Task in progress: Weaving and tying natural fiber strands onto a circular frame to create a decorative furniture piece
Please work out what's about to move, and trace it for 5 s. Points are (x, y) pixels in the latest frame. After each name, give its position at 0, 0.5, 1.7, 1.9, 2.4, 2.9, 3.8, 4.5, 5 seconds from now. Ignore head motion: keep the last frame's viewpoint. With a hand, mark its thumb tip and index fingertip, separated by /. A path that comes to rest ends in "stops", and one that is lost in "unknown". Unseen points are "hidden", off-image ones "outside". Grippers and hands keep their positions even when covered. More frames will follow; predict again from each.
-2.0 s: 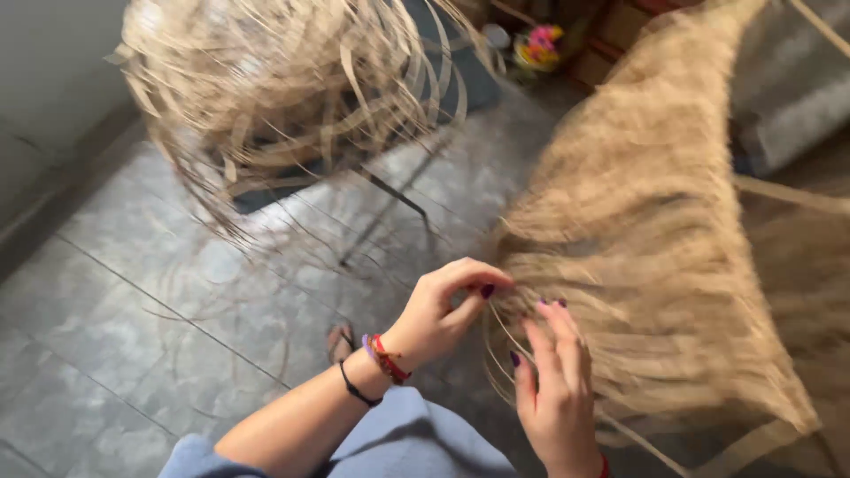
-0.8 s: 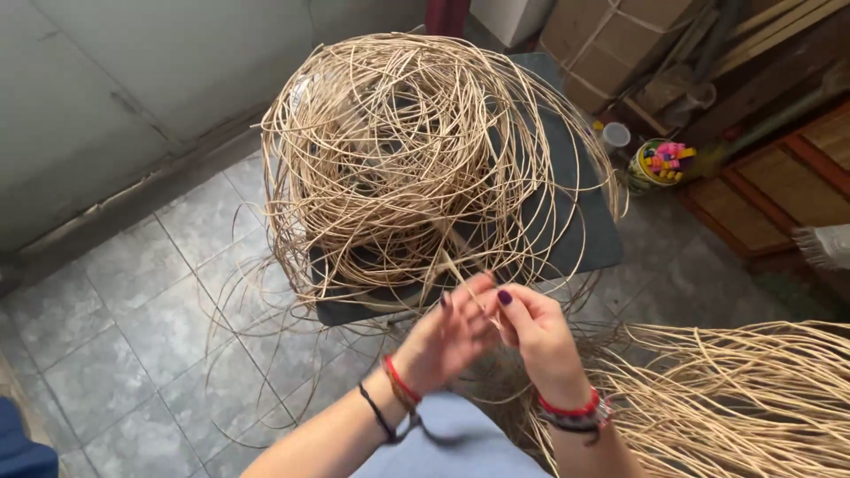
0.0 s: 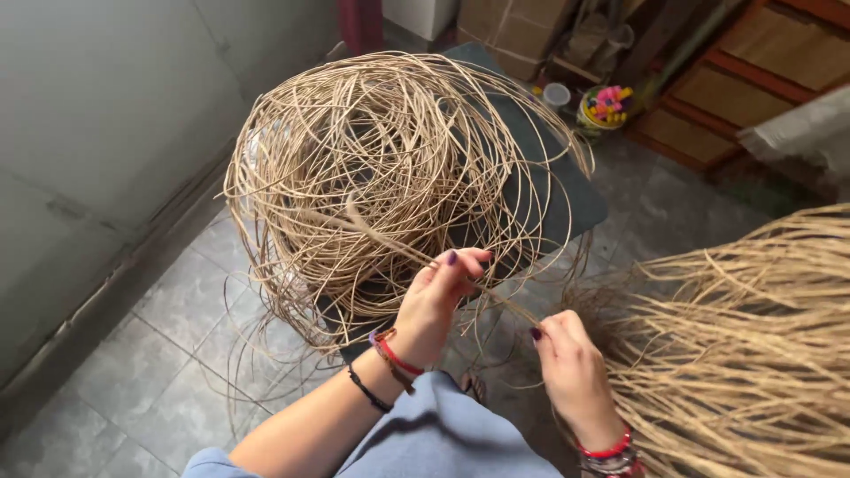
tan fiber strand: (494, 295) (501, 319) (594, 403) (529, 403) (562, 334) (556, 348) (566, 349) outside outside
left hand: (458, 260)/(490, 269) (420, 235)/(437, 242) (512, 298)/(508, 329) (543, 381)/(527, 385) (499, 272)/(513, 277) (509, 281)/(524, 289) (556, 322)/(556, 356) (649, 463)/outside outside
right hand: (540, 334)/(535, 331) (560, 368)/(548, 362) (650, 374)/(632, 365) (579, 334)/(563, 325) (609, 369)/(593, 366) (595, 374)/(579, 367) (581, 399)/(566, 388) outside outside

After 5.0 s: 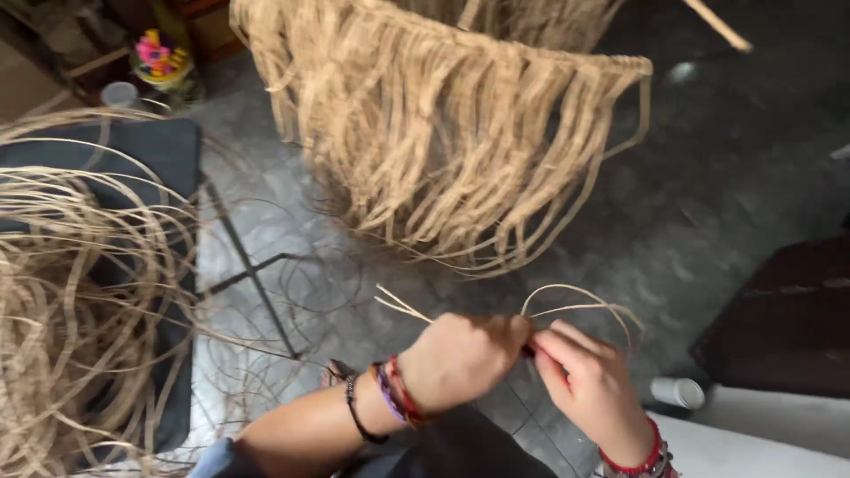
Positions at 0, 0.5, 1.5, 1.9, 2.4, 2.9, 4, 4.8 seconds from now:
tan fiber strand: (529, 308) (609, 350) (628, 209) (644, 176) (656, 149) (655, 129) (606, 88) (665, 109)
left hand: (513, 344)/(520, 333) (599, 379)/(602, 306) (616, 230)/(611, 174) (615, 194)/(608, 183) (616, 149)/(610, 149) (603, 139)/(596, 140) (641, 124)/(622, 91) (702, 142)/(690, 150)
right hand: (543, 347)/(534, 346) (646, 356)/(635, 353) (644, 210)/(638, 210) (673, 171)/(676, 178) (676, 152)/(678, 166) (678, 134)/(682, 140) (655, 72)/(650, 73) (689, 121)/(649, 131)

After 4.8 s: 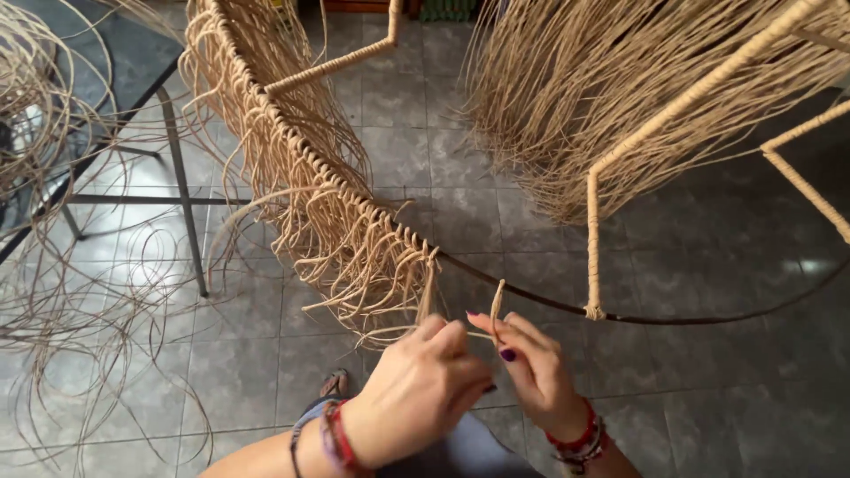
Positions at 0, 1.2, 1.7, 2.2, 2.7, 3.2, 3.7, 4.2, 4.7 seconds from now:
tan fiber strand: (495, 312) (461, 318) (464, 292) (449, 291) (428, 289) (326, 328) (360, 261) (366, 232) (334, 231)
left hand: (493, 380)/(482, 379) (413, 322)/(392, 306) (375, 253)/(402, 233) (242, 241)/(221, 205) (268, 265)/(287, 218) (392, 321)/(437, 278) (357, 179)/(373, 203) (341, 117)/(354, 166) (307, 285)/(324, 313)
right hand: (504, 345)/(475, 322) (476, 315)/(469, 328) (473, 302)/(463, 310) (457, 307)/(444, 303) (434, 312)/(419, 308) (417, 317)/(399, 335) (409, 316)/(410, 302) (418, 293)/(402, 298) (361, 319)/(367, 310)

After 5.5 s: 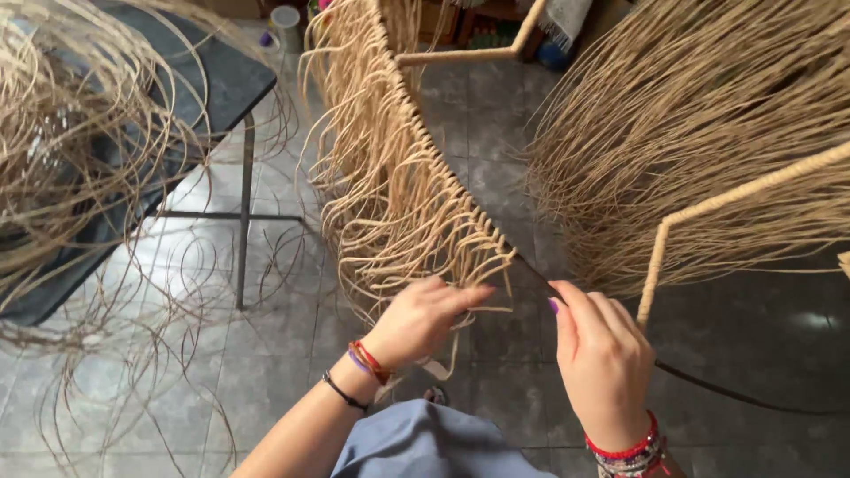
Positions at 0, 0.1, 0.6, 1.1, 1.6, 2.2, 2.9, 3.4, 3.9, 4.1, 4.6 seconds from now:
tan fiber strand: (494, 272) (476, 321) stops
tan fiber strand: hidden hidden hidden hidden (103, 141) (35, 109) (23, 95) (44, 107) (56, 94) (49, 107) (65, 141)
left hand: (456, 313)/(485, 296) (441, 329)/(486, 297) (247, 298)/(273, 282) (4, 247)/(2, 207) (23, 157)/(40, 143) outside outside outside outside outside/(16, 65) outside
right hand: (560, 305)/(555, 287) (557, 303)/(554, 280) (301, 333)/(284, 310) (71, 233)/(46, 210) (113, 130)/(119, 128) (109, 124)/(135, 147) (110, 132)/(120, 140) (133, 143)/(138, 156) (147, 140)/(152, 151) (116, 137)/(108, 117) (139, 165)/(140, 174)

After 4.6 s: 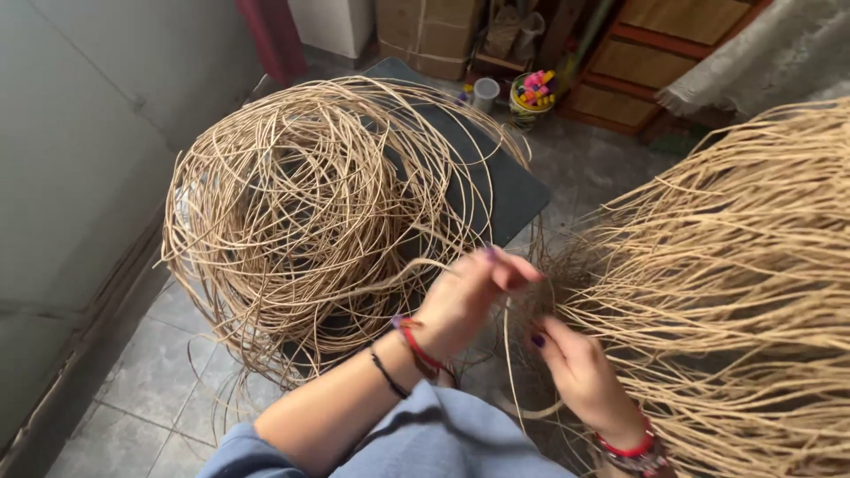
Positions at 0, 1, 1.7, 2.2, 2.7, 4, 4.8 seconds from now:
tan fiber strand: (511, 319) (618, 466) outside outside outside outside outside
left hand: (496, 255)/(508, 291) (568, 368)/(578, 390) outside outside outside outside outside
right hand: (540, 337)/(530, 340) outside outside outside outside outside outside

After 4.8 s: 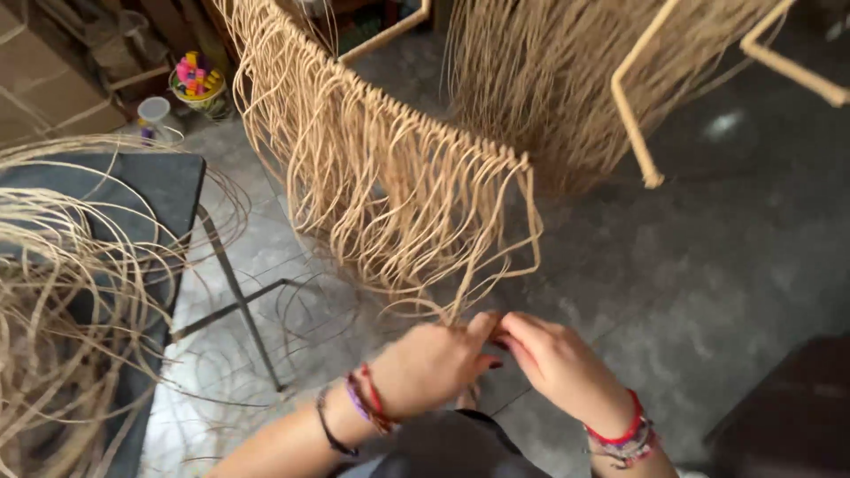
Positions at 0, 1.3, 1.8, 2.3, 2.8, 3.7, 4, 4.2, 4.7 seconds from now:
tan fiber strand: (499, 325) (545, 149) (534, 168) (566, 193) (579, 203) (576, 205) (571, 212) (563, 208) (570, 224)
left hand: (486, 357)/(491, 319) (563, 234)/(567, 183) (562, 226)/(562, 179) (550, 232)/(551, 241) (592, 187)/(583, 195) (492, 194)/(491, 198) (488, 183)/(502, 172) (463, 182)/(477, 144) (531, 198)/(549, 173)
right hand: (510, 338)/(500, 338) (602, 156)/(589, 142) (577, 180)/(573, 186) (594, 216)/(592, 184) (583, 231)/(594, 231) (576, 222)/(566, 244) (565, 230)/(553, 241) (556, 234)/(545, 242) (551, 238)/(539, 245)

